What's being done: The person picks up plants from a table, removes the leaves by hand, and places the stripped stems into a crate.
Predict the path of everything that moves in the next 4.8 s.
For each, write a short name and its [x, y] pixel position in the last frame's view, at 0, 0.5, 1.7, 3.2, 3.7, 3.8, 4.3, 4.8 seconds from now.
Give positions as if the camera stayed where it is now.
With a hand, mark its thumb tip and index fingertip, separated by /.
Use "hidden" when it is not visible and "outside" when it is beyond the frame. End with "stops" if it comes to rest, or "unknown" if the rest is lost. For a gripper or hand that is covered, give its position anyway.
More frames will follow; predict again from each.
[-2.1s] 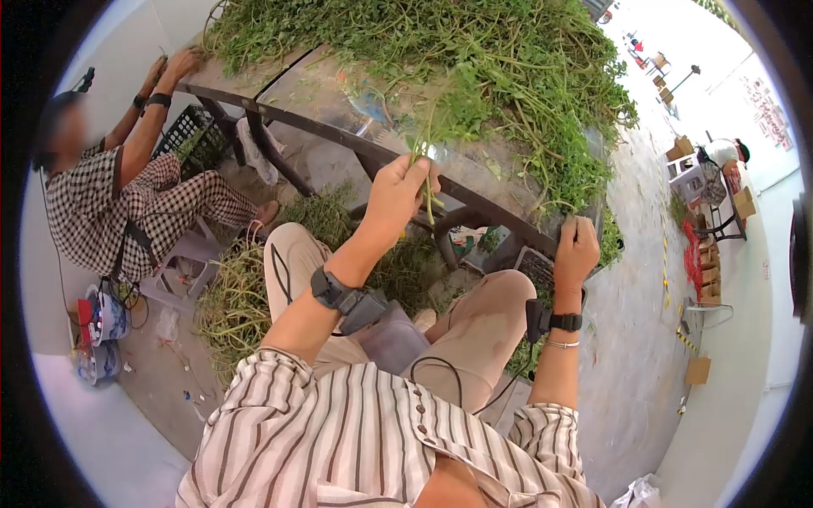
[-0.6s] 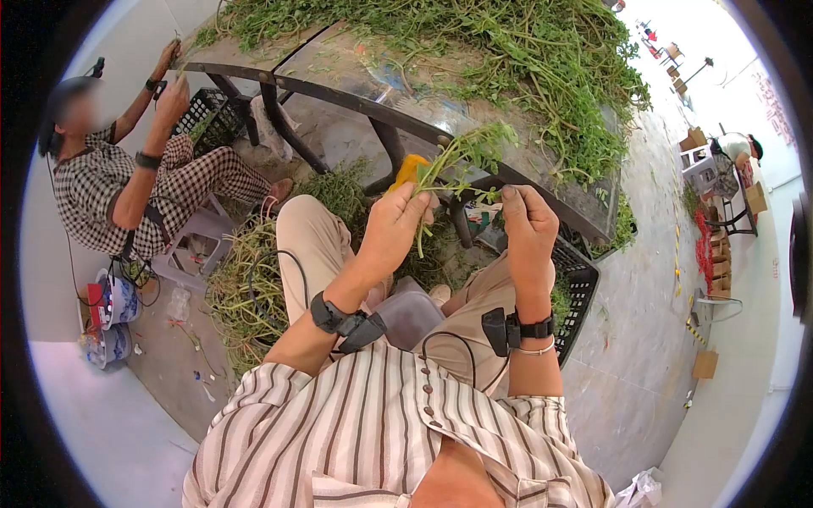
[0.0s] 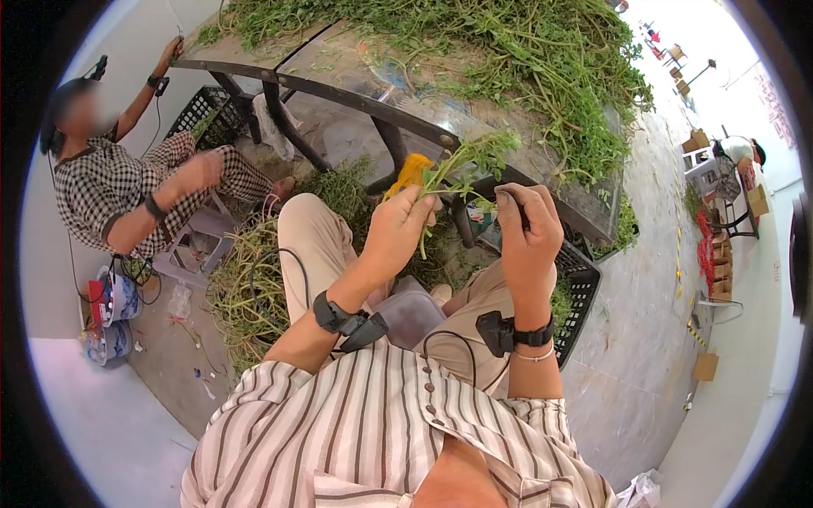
leafy green plant sprig: [452, 171] [459, 187] [456, 185] [460, 195] [457, 192] [457, 192] [460, 196] [459, 200]
left hand: [430, 198]/[432, 210] [439, 207]/[442, 212] [437, 205]/[449, 222] [439, 213]/[445, 230] [434, 211]/[442, 229] [437, 212]/[443, 229] stops
right hand: [502, 198]/[507, 189] [473, 213]/[476, 199] [492, 204]/[494, 193] [493, 210]/[495, 203] [488, 203]/[491, 197] [483, 206]/[484, 194] [476, 209]/[482, 185] [467, 217]/[475, 195]

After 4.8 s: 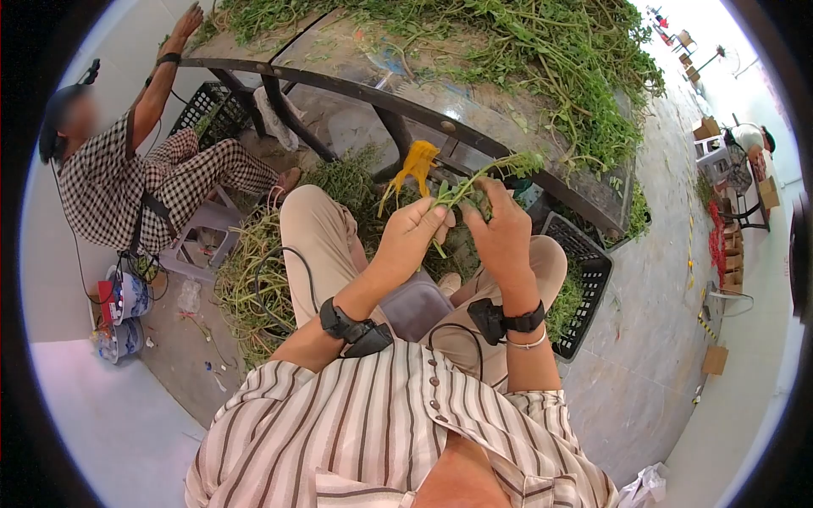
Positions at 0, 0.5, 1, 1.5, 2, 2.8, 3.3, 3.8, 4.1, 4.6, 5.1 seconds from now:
leafy green plant sprig: [462, 189] [462, 189] [463, 193] [458, 182] [459, 181] [455, 199] [456, 200] [445, 194] [437, 188] [438, 189] [447, 197]
handful of plucked green leaves: hidden hidden hidden [519, 202] [525, 201] hidden hidden [532, 202] [538, 201] [513, 218] [490, 214]
left hand: [442, 206]/[447, 226] [441, 207]/[447, 227] [443, 209]/[449, 230] [433, 203]/[438, 225] [434, 203]/[441, 221] [439, 211]/[441, 230] [443, 213]/[443, 231] [429, 207]/[435, 225] [423, 204]/[430, 222] [423, 206]/[432, 222] [435, 211]/[439, 231]
right hand: [471, 207]/[479, 183] [476, 205]/[480, 187] [477, 210]/[478, 194] [534, 192]/[530, 184] [513, 191]/[507, 187] [489, 200]/[490, 182] [490, 202]/[490, 188] [558, 186]/[554, 179] [570, 187]/[564, 180] [547, 187]/[533, 183] [471, 203]/[473, 184]

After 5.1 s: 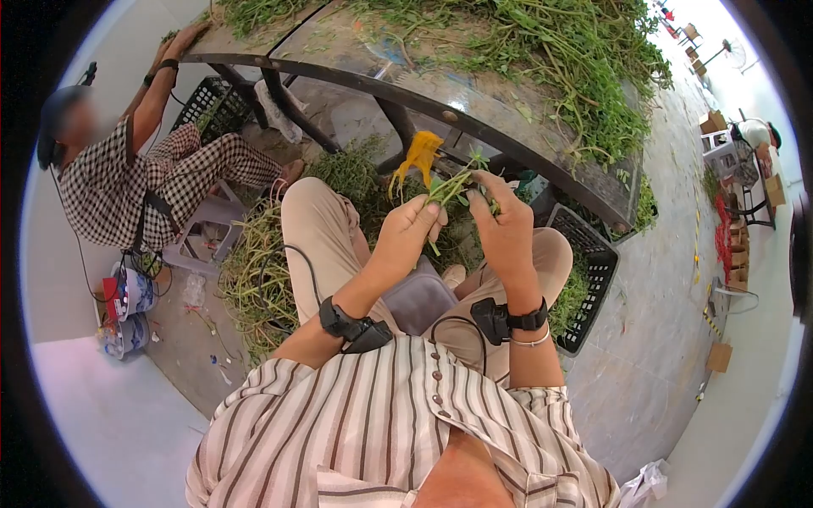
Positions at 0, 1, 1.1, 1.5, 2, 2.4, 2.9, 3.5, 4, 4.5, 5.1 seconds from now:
right hand: [473, 196]/[476, 177] [475, 202]/[477, 184] [474, 203]/[477, 184] [477, 204]/[480, 186] [531, 179]/[512, 179] [536, 182]/[515, 182] [487, 198]/[483, 185] [468, 210]/[470, 197] [476, 208]/[478, 191] [477, 206]/[482, 184] [474, 205]/[475, 174]

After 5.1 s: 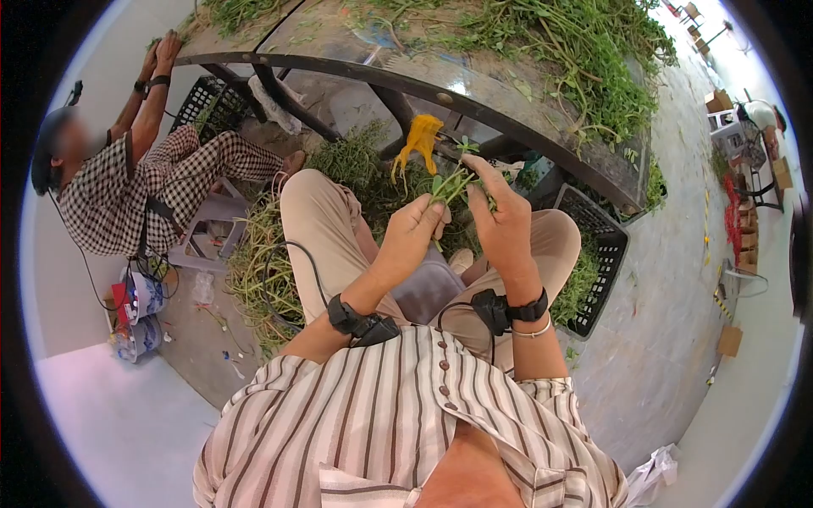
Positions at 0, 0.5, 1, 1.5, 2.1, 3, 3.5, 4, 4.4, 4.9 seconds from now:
leafy green plant sprig: [448, 188] [432, 166] [429, 166] [440, 182] [444, 190] [451, 195] [459, 202] [467, 202] [467, 202] [463, 194]
handful of plucked green leaves: [490, 203] [490, 179] [488, 182] [493, 205] [484, 208] [485, 206] [496, 204] [503, 201] [502, 203] [545, 195]
left hand: [439, 205]/[443, 223] [423, 184]/[431, 202] [422, 186]/[430, 202] [427, 197]/[431, 210] [430, 203]/[430, 208] [437, 211]/[434, 211] [445, 218]/[445, 217] [455, 217]/[451, 215] [455, 217]/[450, 215] [442, 208]/[444, 209]
right hand: [473, 191]/[473, 158] [498, 176]/[498, 153] [495, 179]/[491, 162] [479, 185]/[476, 165] [475, 192]/[470, 173] [477, 195]/[474, 184] [485, 194]/[482, 184] [492, 192]/[490, 182] [491, 190]/[491, 181] [563, 174]/[551, 170]

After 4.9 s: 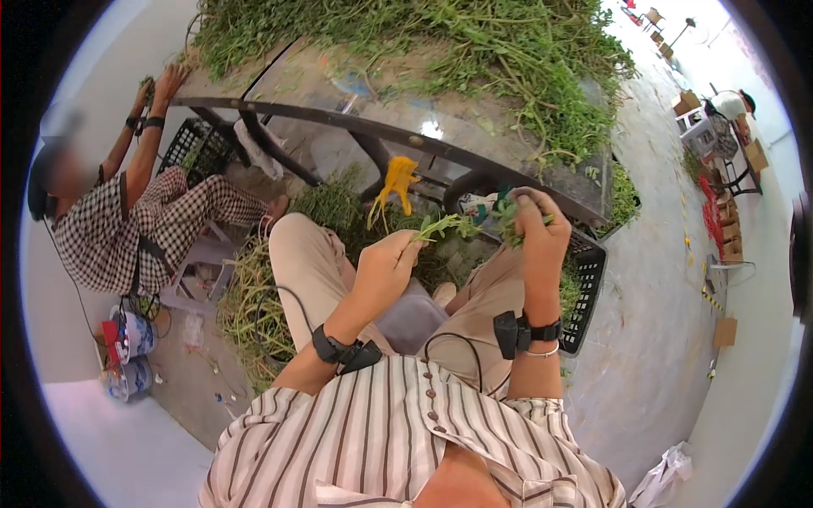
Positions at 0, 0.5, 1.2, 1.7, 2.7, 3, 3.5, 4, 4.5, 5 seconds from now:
leafy green plant sprig: [436, 229] [439, 191] [449, 194] [443, 199] [454, 221] [461, 189] hidden hidden hidden hidden
handful of plucked green leaves: [511, 221] [519, 223] [498, 229] [558, 240] hidden hidden hidden hidden hidden hidden
thin curved green stem with leaves: hidden hidden hidden hidden hidden hidden hidden hidden [542, 65] [538, 95]
left hand: [417, 243]/[420, 244] [424, 204]/[433, 220] [438, 210]/[443, 226] [429, 216]/[435, 230] [434, 235]/[438, 244] [435, 202]/[435, 211] [538, 53]/[535, 34] [422, 64]/[420, 50] [531, 73]/[538, 57] [530, 99]/[530, 90]
right hand: [525, 200]/[514, 198] [539, 202]/[524, 201] [509, 216]/[501, 212] [575, 225]/[571, 217] [506, 227]/[506, 219] [546, 160]/[548, 166] stops

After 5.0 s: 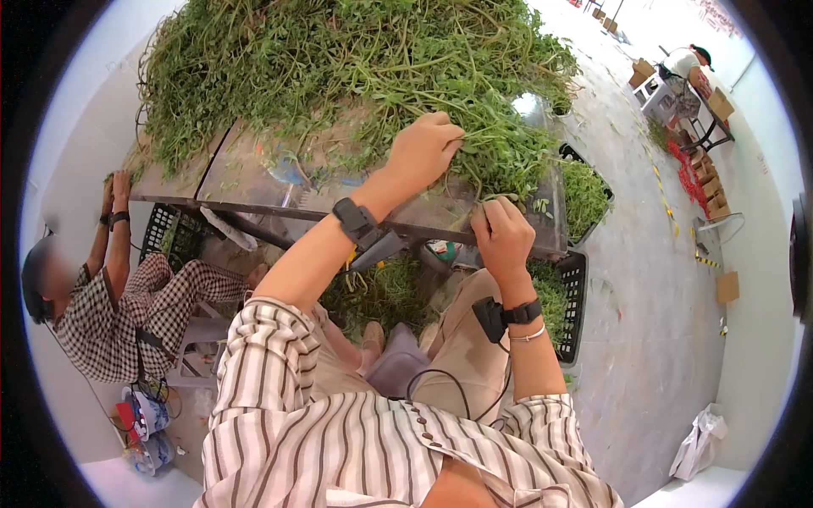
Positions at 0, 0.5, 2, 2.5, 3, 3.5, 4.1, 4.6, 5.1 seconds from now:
thin curved green stem with leaves: [467, 137] [394, 155] [351, 293] [357, 292] [365, 295] [369, 300] [376, 309] stops
left hand: [459, 145]/[459, 134] [379, 169]/[379, 160] [349, 292]/[362, 294] [360, 298]/[367, 300] [364, 305]/[376, 302] [367, 310]/[374, 305] [378, 317]/[384, 310] stops
right hand: [481, 208]/[489, 218] [478, 208]/[486, 213] [382, 263]/[372, 259] [417, 258]/[407, 247] [409, 280]/[410, 270] [404, 294]/[393, 276] [407, 300]/[405, 289] [399, 301]/[396, 293] [401, 305]/[398, 297]

